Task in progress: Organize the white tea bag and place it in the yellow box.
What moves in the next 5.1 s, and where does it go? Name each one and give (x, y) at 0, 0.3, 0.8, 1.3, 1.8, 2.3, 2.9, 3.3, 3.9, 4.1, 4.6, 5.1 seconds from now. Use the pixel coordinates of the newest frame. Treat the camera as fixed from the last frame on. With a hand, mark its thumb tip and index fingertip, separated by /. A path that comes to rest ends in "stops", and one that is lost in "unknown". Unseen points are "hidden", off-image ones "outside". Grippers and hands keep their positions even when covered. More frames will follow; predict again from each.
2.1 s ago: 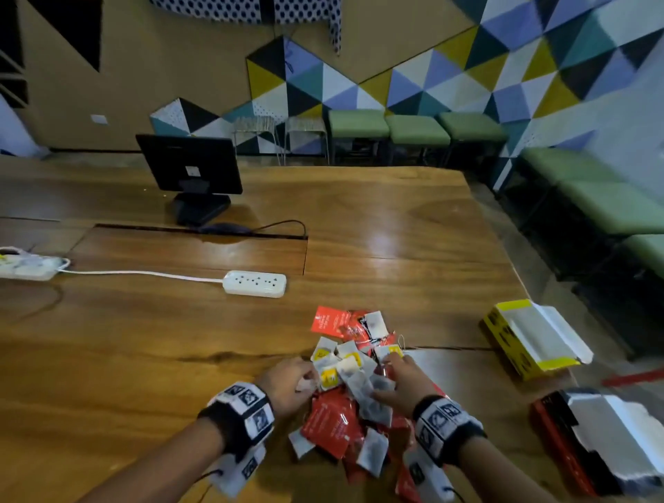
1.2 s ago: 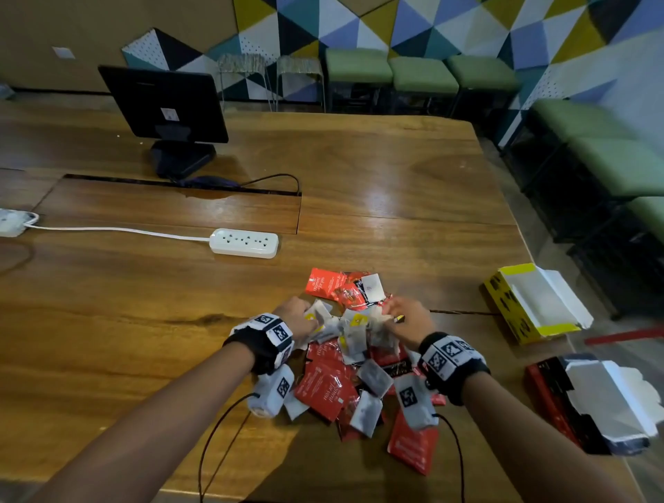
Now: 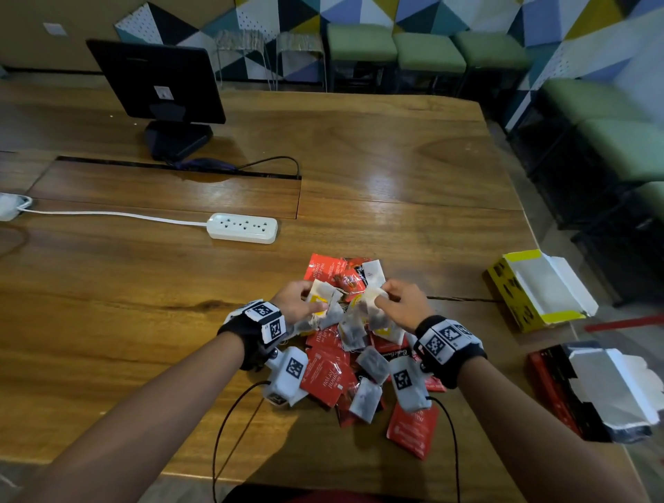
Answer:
bunch of white tea bags: (344, 306) (335, 303) (331, 303) (334, 304) (340, 288) (335, 294) (332, 297) (334, 295) (332, 297) (332, 296) (328, 302) (326, 281)
left hand: (326, 304)/(325, 293) (320, 297)/(320, 290) (321, 287)/(320, 278) (316, 287)/(314, 277) (328, 262)/(327, 268) (319, 292)/(321, 284) (320, 285)/(324, 286) (322, 272)/(342, 288) (323, 289)/(328, 296) (327, 287)/(334, 301) (327, 272)/(346, 296) (323, 267)/(333, 273)
right hand: (376, 299)/(378, 301) (362, 303)/(362, 307) (338, 327)/(342, 290) (352, 315)/(354, 317) (336, 290)/(344, 280) (350, 292)/(352, 280) (337, 300)/(343, 286) (334, 294)/(336, 281) (358, 291)/(356, 281) (355, 286)/(361, 282) (329, 292)/(333, 291) (328, 324)/(336, 294)

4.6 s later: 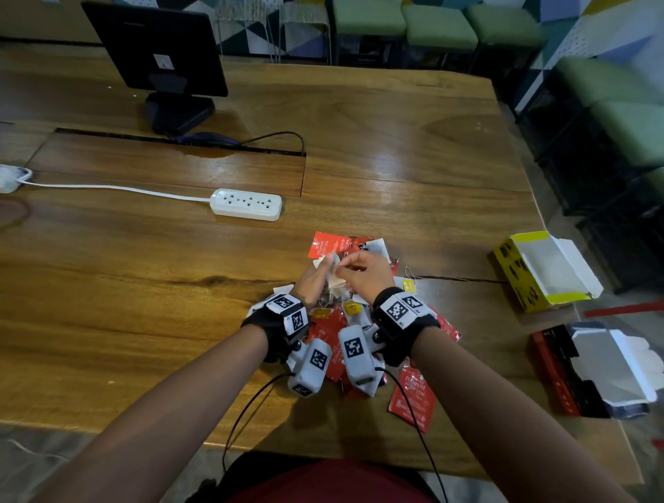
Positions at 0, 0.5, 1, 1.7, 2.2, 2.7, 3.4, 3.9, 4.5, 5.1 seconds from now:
bunch of white tea bags: (334, 278) (331, 258) (313, 256) (333, 276) (341, 272) (314, 288) (236, 283) stops
white tea bag with yellow tag: hidden (335, 294) (332, 293) (336, 268) hidden hidden hidden hidden hidden hidden
red and black sachet: hidden hidden hidden hidden hidden hidden hidden hidden (389, 291) (407, 278)
left hand: (332, 248)/(352, 273) (329, 243)/(338, 249) (312, 243)/(315, 243) (323, 245)/(350, 265) (337, 256)/(344, 260) (311, 275)/(318, 270) (305, 294)/(306, 261) (323, 309)/(309, 290) (326, 300)/(322, 287) (323, 311)/(319, 312)
right hand: (334, 268)/(339, 267) (333, 300)/(341, 271) (332, 298)/(336, 282) (333, 260)/(342, 263) (337, 263)/(338, 247) (327, 290)/(333, 261) (360, 309)/(362, 282) (374, 314)/(374, 277) (398, 307)/(392, 270) (405, 277)/(407, 263)

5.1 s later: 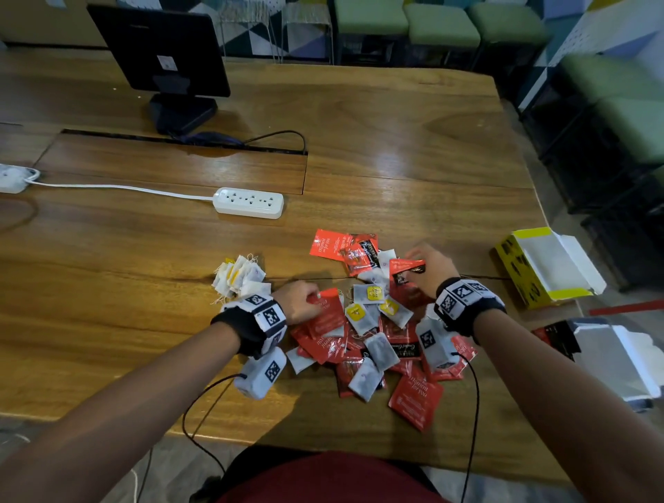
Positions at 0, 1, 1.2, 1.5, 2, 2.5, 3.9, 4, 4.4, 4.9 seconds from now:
pair of red sachets: (324, 323) (314, 279) (323, 272) (355, 281) (297, 268) (236, 253) (480, 295) (484, 297) (471, 297) (468, 304)
red and black sachet: (408, 274) (459, 305) (455, 306) (452, 308) (452, 308) (452, 308) (452, 308) (452, 308) (452, 308) hidden
left hand: (324, 307)/(320, 308) (312, 290)/(312, 270) (325, 280)/(322, 266) (355, 287)/(352, 271) (302, 271)/(296, 259) (251, 254)/(244, 243) (359, 323)/(364, 305) (353, 335)/(359, 311) (351, 335)/(367, 308) (334, 313)/(339, 307)
right hand: (406, 273)/(408, 259) (472, 304)/(481, 295) (465, 306)/(482, 288) (393, 299)/(398, 288) (348, 306)/(350, 294) (271, 305)/(268, 306) (487, 301)/(497, 298) (487, 307)/(502, 301) (464, 314)/(495, 288) (420, 339)/(422, 317)

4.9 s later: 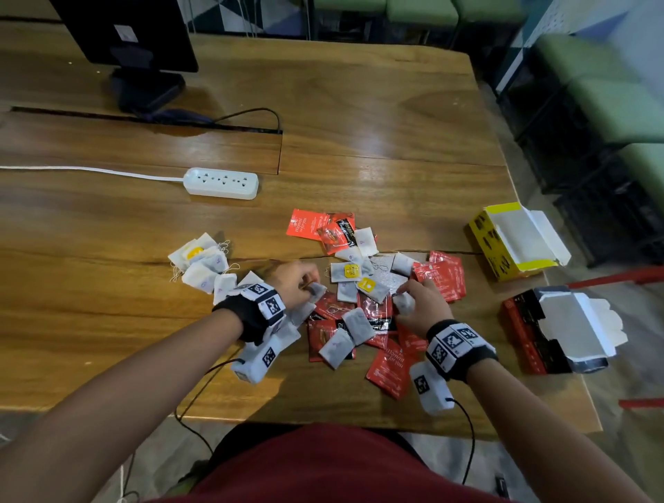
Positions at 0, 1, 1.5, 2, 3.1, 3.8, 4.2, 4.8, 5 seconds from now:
white tea bag: hidden hidden hidden hidden (357, 316) (357, 316) (358, 314) (317, 281) (305, 277)
left hand: (311, 291)/(316, 285) (298, 297)/(306, 279) (313, 286)/(312, 278) (293, 273)/(292, 244) (341, 304)/(334, 292) (293, 257)/(288, 251) (252, 253)/(241, 238) (323, 291)/(317, 278) (308, 284)/(304, 269)
right hand: (396, 313)/(399, 292) (363, 268)/(365, 265) (331, 284)/(335, 282) (356, 309)/(355, 297) (351, 279)/(346, 264) (350, 283)/(352, 274) (355, 307)/(360, 298) (323, 283)/(327, 276) (339, 273)/(338, 268)

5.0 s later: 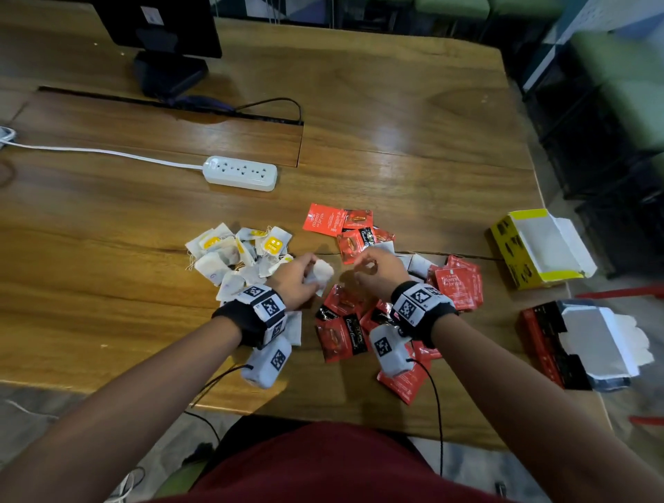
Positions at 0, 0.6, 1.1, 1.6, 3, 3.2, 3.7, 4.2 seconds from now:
red and black sachets: (341, 326) (341, 326) (341, 326) (341, 326) (349, 332) (354, 334) (351, 301) (410, 277)
red and black sachets: (389, 317) (389, 317) (389, 317) (389, 317) (386, 319) (387, 318) (423, 288) (463, 301)
white tea bag: (321, 274) (238, 239) (235, 241) hidden hidden hidden hidden hidden
white tea bag: (385, 248) (370, 271) (317, 272) (279, 262) hidden hidden hidden hidden
left hand: (324, 281)/(320, 265) (241, 246)/(234, 220) (316, 268)/(314, 255) (275, 255)/(275, 249) (354, 338)/(353, 293) (350, 351)/(356, 296) (353, 307)/(348, 281) (403, 271)/(395, 253)
right hand: (355, 272)/(355, 266) (374, 262)/(368, 251) (330, 271)/(329, 267) (419, 277)/(415, 256) (387, 350)/(383, 296) (378, 357)/(380, 296) (416, 296)/(413, 275) (453, 326)/(460, 309)

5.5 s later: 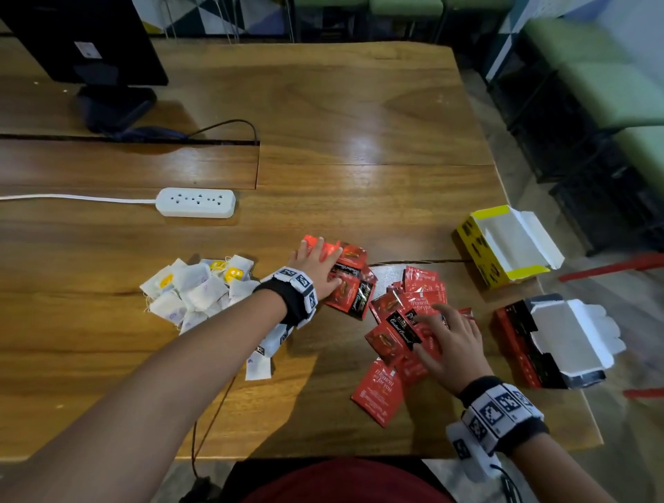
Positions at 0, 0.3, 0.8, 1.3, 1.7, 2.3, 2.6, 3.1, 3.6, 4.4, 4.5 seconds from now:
yellow tea box: (507, 246) (507, 246) (507, 246) (507, 246) (414, 208) (313, 223) stops
bunch of white tea bags: (197, 288) (197, 288) (197, 288) (197, 288) (197, 288) (217, 295) (225, 296) (241, 295) (245, 291) (236, 294) (233, 294)
orange-red sachet: (320, 249) (365, 279) hidden hidden hidden hidden hidden hidden hidden hidden hidden
small bunch of red and black sachets: (351, 284) (380, 301) hidden hidden hidden hidden hidden hidden hidden hidden hidden
red and black sachets: (390, 334) (392, 336) (397, 377) (395, 387) (395, 387) (395, 387) (395, 387) hidden hidden hidden hidden
red and black sachets: (403, 309) (416, 324) (411, 340) (394, 340) stops
left hand: (342, 278)/(340, 244) (379, 316)/(383, 281) (388, 335)/(400, 305) (350, 323)/(359, 301) (256, 294)/(263, 278) (203, 290)/(191, 262) (211, 291)/(194, 262) (226, 302)/(219, 281) (224, 292)/(222, 285) (209, 290)/(219, 276) (208, 288)/(211, 269)
right hand: (412, 347)/(414, 320) (415, 353)/(421, 320) (453, 331)/(450, 308) (471, 272)/(473, 260) (406, 253)/(396, 239) (325, 262)/(315, 254) (275, 286)/(264, 272) (270, 310)/(262, 288) (252, 291)/(255, 267) (243, 322)/(239, 282) (248, 314)/(236, 283)

